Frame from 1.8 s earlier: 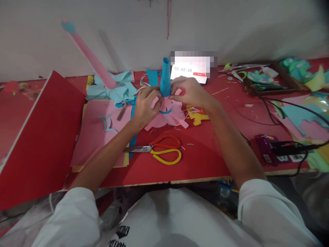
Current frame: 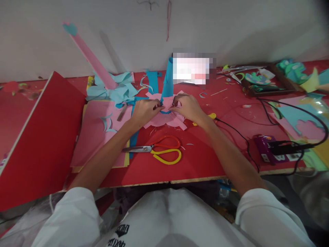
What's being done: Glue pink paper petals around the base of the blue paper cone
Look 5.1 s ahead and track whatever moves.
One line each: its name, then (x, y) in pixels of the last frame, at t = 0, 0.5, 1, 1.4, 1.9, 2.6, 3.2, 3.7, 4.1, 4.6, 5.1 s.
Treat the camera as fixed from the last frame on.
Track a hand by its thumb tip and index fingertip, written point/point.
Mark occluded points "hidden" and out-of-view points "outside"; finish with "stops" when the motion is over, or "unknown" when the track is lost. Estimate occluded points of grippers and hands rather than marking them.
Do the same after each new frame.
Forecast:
yellow hot glue gun: (202, 120) (202, 120) (202, 120) (202, 120) (196, 118) (182, 123) (180, 121) (179, 121) (180, 121) (189, 122) (204, 121)
right hand: (168, 107)/(173, 107) (168, 107)/(173, 108) (168, 107)/(173, 107) (175, 102)/(177, 101) (207, 122)/(196, 112) (187, 123)/(185, 121) (187, 120)/(186, 119) (187, 120)/(188, 120) (186, 121)/(187, 120) (196, 123)/(191, 117) (186, 105)/(185, 99)

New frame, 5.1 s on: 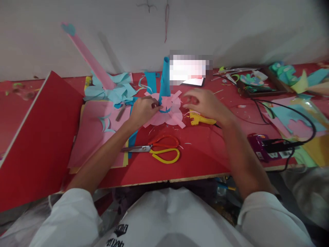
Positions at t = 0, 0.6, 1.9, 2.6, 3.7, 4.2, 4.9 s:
blue paper cone with pink petal base: (165, 96) (165, 96) (165, 96) (165, 97) (169, 89) (167, 88) (177, 90)
yellow hot glue gun: (198, 119) (198, 119) (198, 119) (198, 119) (202, 117) (212, 100) (210, 96)
left hand: (161, 106)/(159, 106) (161, 105)/(158, 108) (160, 106)/(158, 108) (153, 92)/(154, 95) (173, 75)/(168, 63) (170, 74)/(169, 51) (188, 87)/(177, 76)
right hand: (185, 105)/(183, 100) (169, 105)/(171, 106) (169, 107)/(171, 108) (182, 101)/(183, 101) (203, 123)/(198, 117) (206, 110)/(204, 103) (195, 103)/(197, 101)

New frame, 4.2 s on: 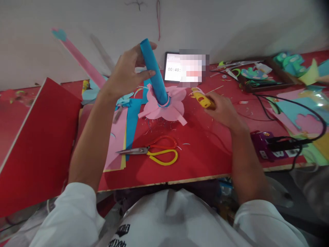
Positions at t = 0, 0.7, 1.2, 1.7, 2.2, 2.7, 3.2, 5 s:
blue paper cone with pink petal base: (159, 89) (171, 90) (165, 87) (160, 76) (152, 89) (161, 102) stops
yellow hot glue gun: (203, 100) (199, 96) (200, 97) (216, 92) (210, 95) (191, 105) (185, 110) (195, 117)
left hand: (161, 74)/(158, 50) (182, 86)/(171, 75) (166, 74)/(162, 66) (157, 56)/(158, 25) (150, 77)/(150, 54) (151, 93)/(149, 83) (158, 116)/(157, 113) (160, 116)/(157, 116)
right hand: (204, 109)/(202, 102) (191, 102)/(194, 100) (191, 103)/(192, 100) (212, 99)/(201, 102) (203, 101)/(197, 105) (185, 110)/(185, 111) (182, 116)/(182, 113) (199, 121)/(199, 114)

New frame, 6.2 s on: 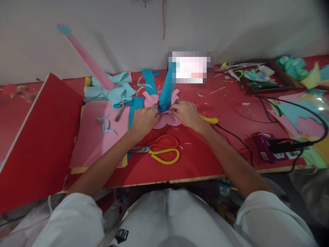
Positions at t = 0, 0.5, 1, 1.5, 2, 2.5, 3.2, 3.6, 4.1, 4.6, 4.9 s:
right hand: (169, 111)/(169, 112) (169, 109)/(169, 111) (169, 108)/(171, 105) (168, 111)/(169, 100) (166, 111)/(168, 104) (167, 111)/(169, 106) (169, 114)/(169, 108) (169, 114)/(169, 108) (165, 112)/(166, 106) stops

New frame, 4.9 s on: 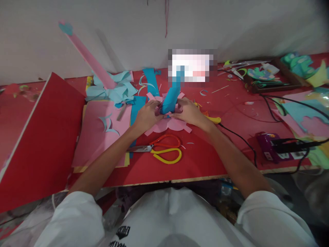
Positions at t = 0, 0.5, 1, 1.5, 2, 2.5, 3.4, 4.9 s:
blue paper cone with pink petal base: (170, 102) (169, 102) (170, 100) (170, 100) (170, 101) (171, 102) (169, 99) (163, 94)
left hand: (166, 113)/(161, 107) (164, 113)/(161, 108) (170, 106)/(164, 97) (170, 105)/(165, 101) (168, 107)/(164, 101) (163, 111)/(164, 98) (168, 104)/(163, 98) (156, 107)/(158, 90)
right hand: (170, 114)/(168, 106) (169, 113)/(167, 108) (166, 108)/(169, 101) (168, 106)/(170, 102) (169, 106)/(172, 100) (172, 110)/(177, 111) (170, 105)/(172, 101) (166, 95)/(161, 86)

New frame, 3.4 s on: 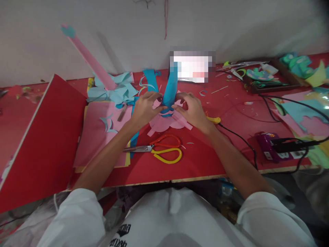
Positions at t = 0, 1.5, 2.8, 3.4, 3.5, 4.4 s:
blue paper cone with pink petal base: (169, 99) (162, 95) (164, 95) (162, 95) (161, 94) (162, 92)
left hand: (168, 104)/(163, 99) (156, 107)/(158, 91) (144, 92)/(143, 95) (144, 94)/(147, 95) (144, 94)/(147, 94) (159, 100)/(160, 76)
right hand: (170, 105)/(172, 101) (166, 95)/(161, 87) (162, 88)/(160, 78) (158, 94)/(159, 83) (158, 97)/(158, 87) (161, 84)/(162, 78)

